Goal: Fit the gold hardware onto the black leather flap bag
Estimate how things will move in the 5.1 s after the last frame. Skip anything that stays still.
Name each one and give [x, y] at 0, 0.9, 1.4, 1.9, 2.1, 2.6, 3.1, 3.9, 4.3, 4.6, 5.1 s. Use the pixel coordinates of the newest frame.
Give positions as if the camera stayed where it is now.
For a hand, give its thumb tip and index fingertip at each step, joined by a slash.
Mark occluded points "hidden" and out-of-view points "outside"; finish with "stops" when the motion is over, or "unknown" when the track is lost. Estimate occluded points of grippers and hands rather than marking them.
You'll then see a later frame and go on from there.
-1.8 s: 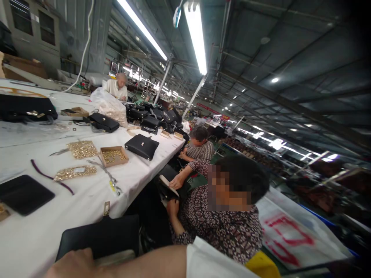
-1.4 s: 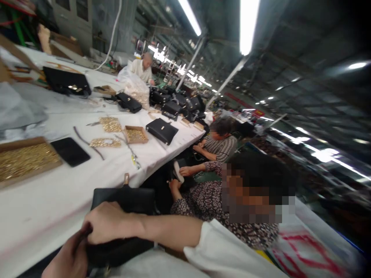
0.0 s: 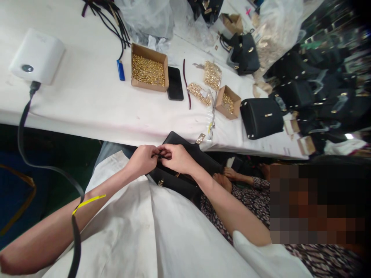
black leather flap bag: [184, 170] [184, 168] [185, 168] [181, 168] [180, 168] [181, 167] [179, 167] [180, 167] [178, 168] stops
left hand: [155, 157]/[162, 157] [155, 158]/[162, 158] [156, 160]/[162, 159] [155, 163]/[161, 161] [154, 163]/[161, 161] [155, 161]/[160, 161] [154, 162]/[160, 161] [158, 160]/[162, 159] [155, 165]/[162, 164] [157, 162]/[157, 170] [152, 166]/[153, 171]

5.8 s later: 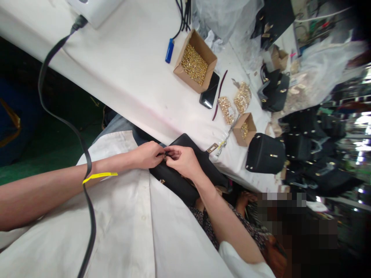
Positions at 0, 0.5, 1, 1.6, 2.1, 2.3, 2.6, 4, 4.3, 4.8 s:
black leather flap bag: [184, 170] [186, 170] [187, 170] [187, 172] [193, 178] [194, 178] stops
left hand: [164, 156]/[162, 162] [163, 157]/[160, 162] [163, 157]/[161, 160] [166, 157]/[164, 161] [170, 161]/[165, 167] [171, 161]/[165, 167] [172, 162]/[167, 168] [175, 167]/[173, 174] stops
right hand: [167, 159]/[163, 150] [168, 159]/[164, 151] [169, 160]/[165, 152] [171, 161]/[168, 152] [175, 166]/[175, 156] [180, 165]/[181, 164] [180, 164]/[176, 169] [175, 167]/[171, 165] [174, 167]/[172, 166] [176, 169]/[174, 169]

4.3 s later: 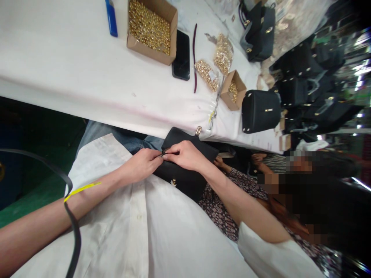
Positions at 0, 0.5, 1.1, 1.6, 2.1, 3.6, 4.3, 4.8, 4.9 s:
left hand: [164, 158]/[160, 167] [165, 158]/[161, 167] [162, 158]/[162, 163] [163, 154]/[163, 162] [163, 154]/[161, 163] [166, 156]/[166, 160] [165, 158]/[163, 163] [165, 158]/[167, 157] [165, 157]/[169, 150]
right hand: [164, 157]/[163, 156] [167, 158]/[166, 159] [167, 158]/[167, 157] [171, 158]/[168, 160] [170, 157]/[172, 161] [173, 158]/[169, 157] [173, 160]/[171, 159] stops

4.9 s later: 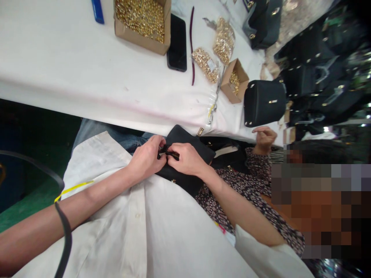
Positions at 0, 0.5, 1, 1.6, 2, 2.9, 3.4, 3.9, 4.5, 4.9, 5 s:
black leather flap bag: [184, 161] [184, 161] [182, 163] [189, 162] [189, 156] [193, 152] [193, 152] [188, 161] stops
small gold stud: hidden hidden hidden hidden hidden hidden outside [194, 71] [195, 107] stops
left hand: [162, 155]/[166, 147] [164, 153]/[167, 154] [165, 152]/[166, 157] [166, 156]/[172, 160] [167, 155]/[170, 158] [167, 157]/[170, 154] [166, 159]/[168, 155] stops
right hand: [171, 157]/[169, 157] [169, 158]/[170, 160] [175, 156]/[172, 155] [175, 161]/[173, 159] [178, 158]/[176, 159] [149, 32]/[146, 34] outside/[156, 1] [194, 75]/[192, 74] [196, 109]/[195, 108] stops

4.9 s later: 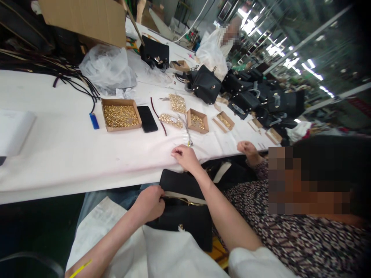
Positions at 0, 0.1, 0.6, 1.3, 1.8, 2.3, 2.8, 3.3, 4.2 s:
small gold stud: [172, 154] [172, 153] [172, 153] [165, 195] [164, 197] hidden hidden hidden hidden
right hand: [174, 154]/[172, 154] [174, 154]/[172, 154] [174, 153]/[173, 155] [169, 198]/[168, 201] [169, 199]/[168, 202] [166, 200]/[165, 202] [167, 201]/[166, 203] [167, 200]/[167, 202] [167, 201]/[166, 199]

